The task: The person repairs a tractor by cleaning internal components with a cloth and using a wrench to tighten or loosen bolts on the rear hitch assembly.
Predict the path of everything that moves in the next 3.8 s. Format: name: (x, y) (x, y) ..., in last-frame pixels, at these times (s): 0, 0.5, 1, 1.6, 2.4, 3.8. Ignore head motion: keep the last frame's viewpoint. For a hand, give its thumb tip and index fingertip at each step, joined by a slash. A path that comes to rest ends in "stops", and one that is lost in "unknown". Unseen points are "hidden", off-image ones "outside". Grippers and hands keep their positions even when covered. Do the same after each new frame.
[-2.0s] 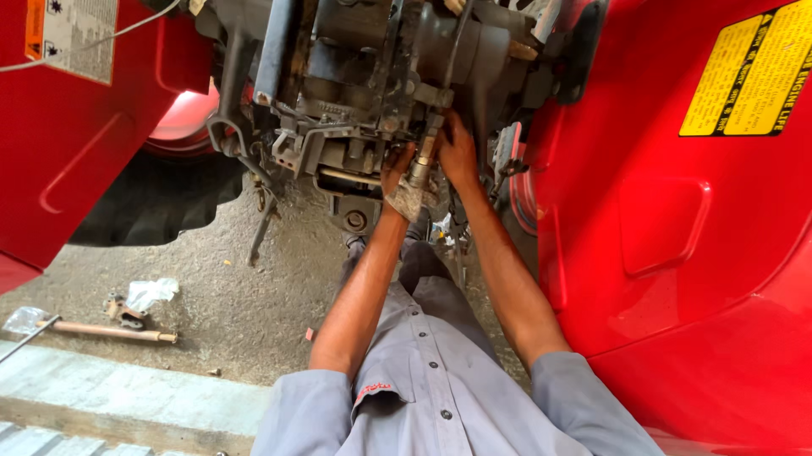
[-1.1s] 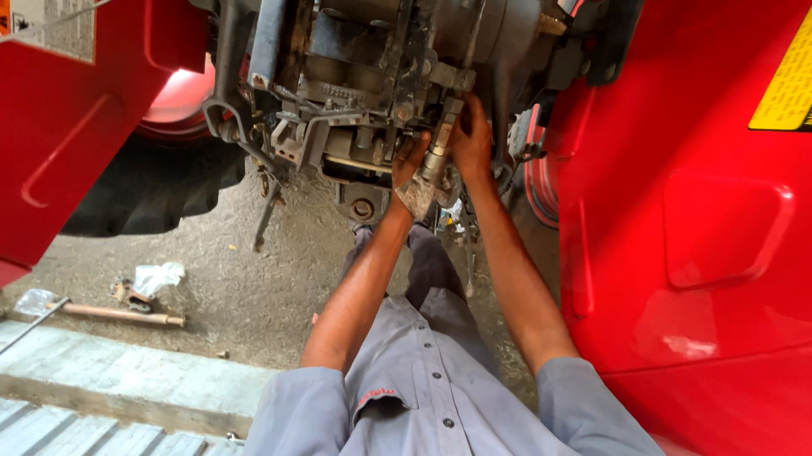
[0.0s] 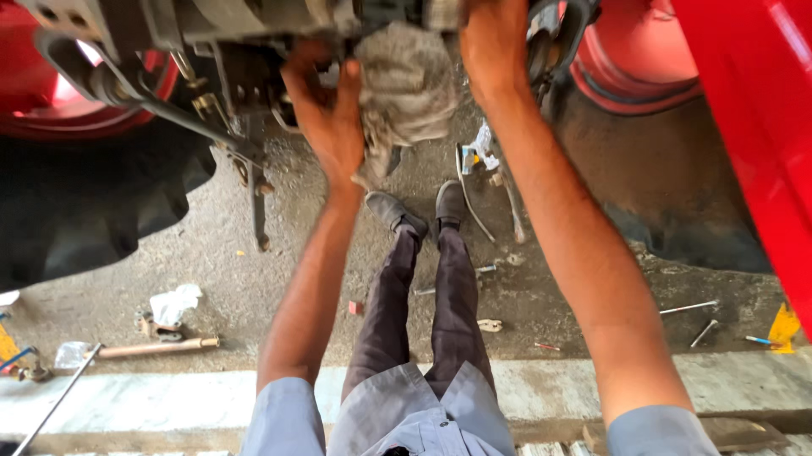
dirty grey cloth rag: (403, 91) (409, 80) (414, 70) (415, 65) (419, 60) (401, 73)

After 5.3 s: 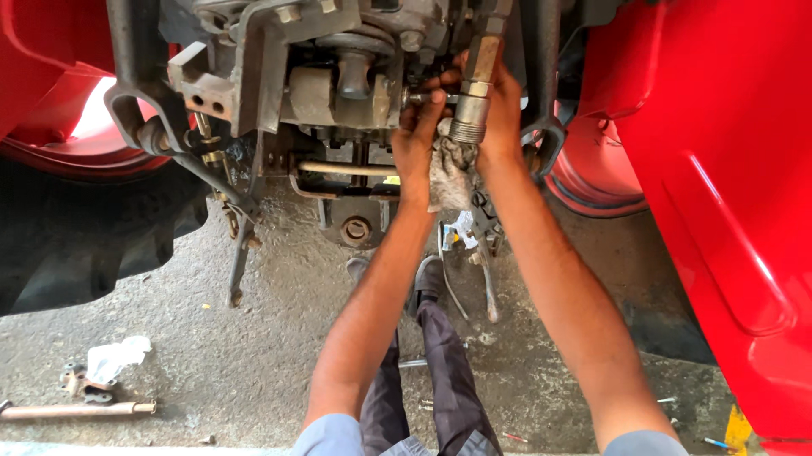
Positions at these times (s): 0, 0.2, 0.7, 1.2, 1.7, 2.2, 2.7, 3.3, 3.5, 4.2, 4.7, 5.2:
dirty grey cloth rag: (450, 175) (454, 176) (445, 185) (461, 188) (444, 234) (416, 308) (505, 250) outside outside outside (749, 111) outside
long steel pin: hidden hidden hidden hidden hidden hidden hidden outside outside hidden outside (540, 247)
thin bolt with black cylindrical end: (438, 98) (438, 100) (432, 106) (439, 111) (467, 172) (477, 284) outside outside outside outside hidden hidden
left hand: (436, 97)/(439, 98) (432, 90)/(436, 105) (435, 106)/(443, 113) (433, 108)/(446, 122) (447, 174)/(455, 165) (445, 285)/(447, 284) outside unknown
right hand: (476, 60)/(461, 61) (482, 65)/(467, 61) (475, 48)/(462, 48) (477, 58)/(466, 63) (480, 164)/(478, 175) (493, 286)/(476, 283) outside outside outside unknown

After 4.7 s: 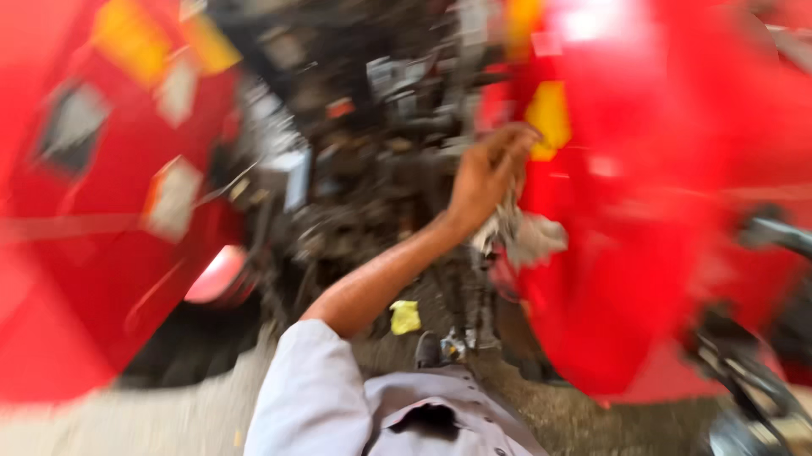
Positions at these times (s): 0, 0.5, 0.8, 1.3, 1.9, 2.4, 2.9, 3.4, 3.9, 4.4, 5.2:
dirty grey cloth rag: (520, 234) (288, 207) (283, 194) stops
long steel pin: (617, 148) (384, 264) (246, 332) outside outside outside (20, 271) (99, 324) (150, 324) (165, 328) (160, 327)
left hand: (514, 142)/(526, 136) (316, 222)/(309, 211) (223, 383)/(250, 361) outside outside outside outside/(47, 308) (76, 357)/(128, 368) (127, 349)/(166, 355) (147, 345)/(177, 368) (123, 342)/(161, 373)

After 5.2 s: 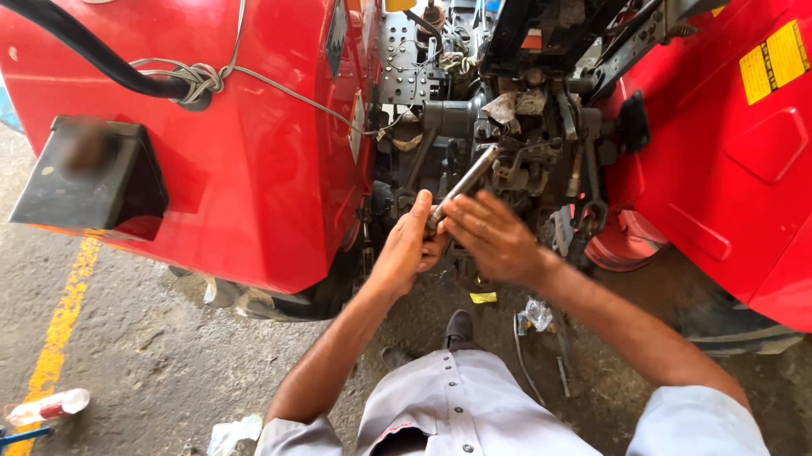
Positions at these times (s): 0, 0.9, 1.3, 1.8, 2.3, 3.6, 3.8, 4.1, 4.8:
long steel pin: (464, 184) (456, 241) (450, 225) (450, 227) (456, 236) (467, 223) (455, 232) (467, 237) (495, 248)
left hand: (421, 195)/(439, 232) (447, 239)/(448, 231) (421, 224)/(427, 220) (415, 221)/(426, 225) (444, 236)/(451, 231) (420, 231)/(431, 227) (422, 235)/(432, 231) (425, 239)/(437, 240) (473, 253)/(465, 248)
right hand: (479, 219)/(453, 202) (466, 260)/(460, 241) (480, 251)/(458, 220) (481, 240)/(470, 226) (464, 246)/(465, 237) (466, 264)/(449, 232) (468, 259)/(454, 234) (456, 264)/(441, 247) (540, 257)/(539, 254)

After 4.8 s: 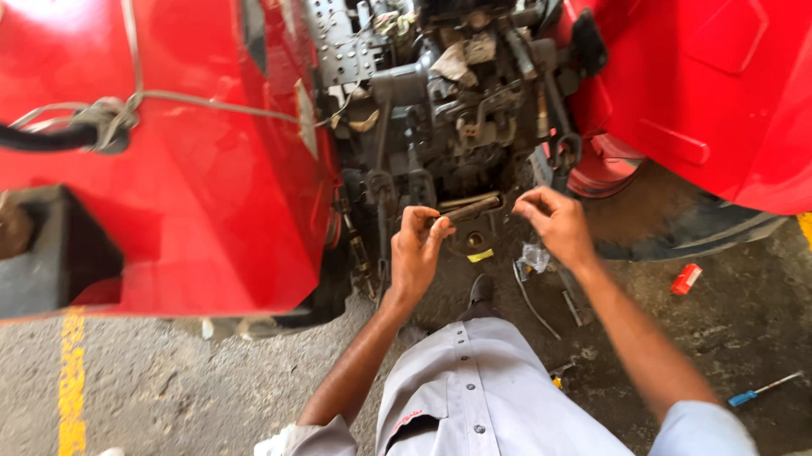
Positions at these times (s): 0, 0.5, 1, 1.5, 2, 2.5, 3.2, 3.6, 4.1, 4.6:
long steel pin: (467, 210) (515, 174) (445, 173) (436, 154) (438, 148) (437, 151) (440, 153) (440, 149) (437, 162) (435, 152)
left hand: (446, 220)/(437, 217) (496, 190)/(491, 186) (429, 190)/(427, 190) (416, 159)/(417, 161) (412, 151)/(416, 154) (412, 151)/(418, 155) (412, 141)/(422, 157) (414, 142)/(419, 154) (411, 151)/(413, 167) (406, 137)/(413, 153)
right hand: (515, 208)/(514, 204) (518, 193)/(508, 190) (497, 156)/(497, 163) (498, 156)/(498, 167) (503, 156)/(503, 168) (505, 159)/(504, 170) (499, 160)/(516, 145) (497, 156)/(514, 143) (492, 156)/(515, 136) (485, 159)/(505, 132)

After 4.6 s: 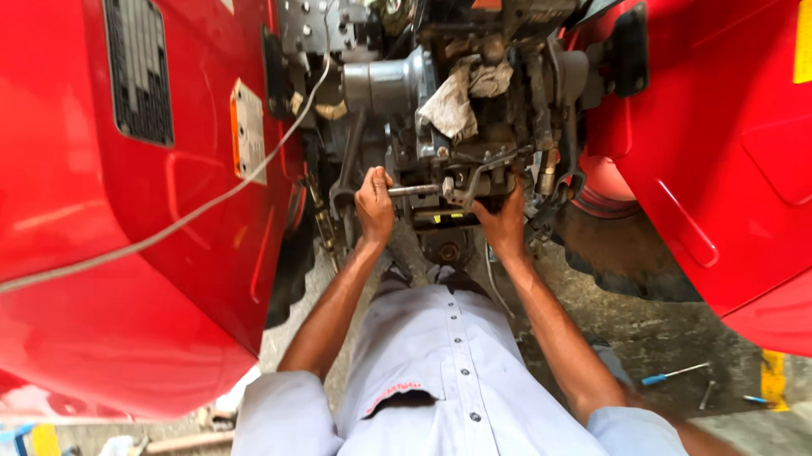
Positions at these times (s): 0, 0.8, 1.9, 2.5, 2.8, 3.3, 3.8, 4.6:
left hand: (378, 170)/(386, 184) (380, 161)/(387, 170) (411, 123)/(405, 95) (406, 132)/(404, 111) (411, 136)/(404, 118) (419, 139)/(409, 121) (428, 148)/(415, 128) (442, 162)/(418, 138)
right hand: (474, 203)/(505, 170) (447, 202)/(522, 175) (450, 201)/(523, 175) (465, 206)/(523, 171) (477, 202)/(517, 173) (510, 214)/(518, 184) (524, 218)/(517, 182) (529, 213)/(510, 179)

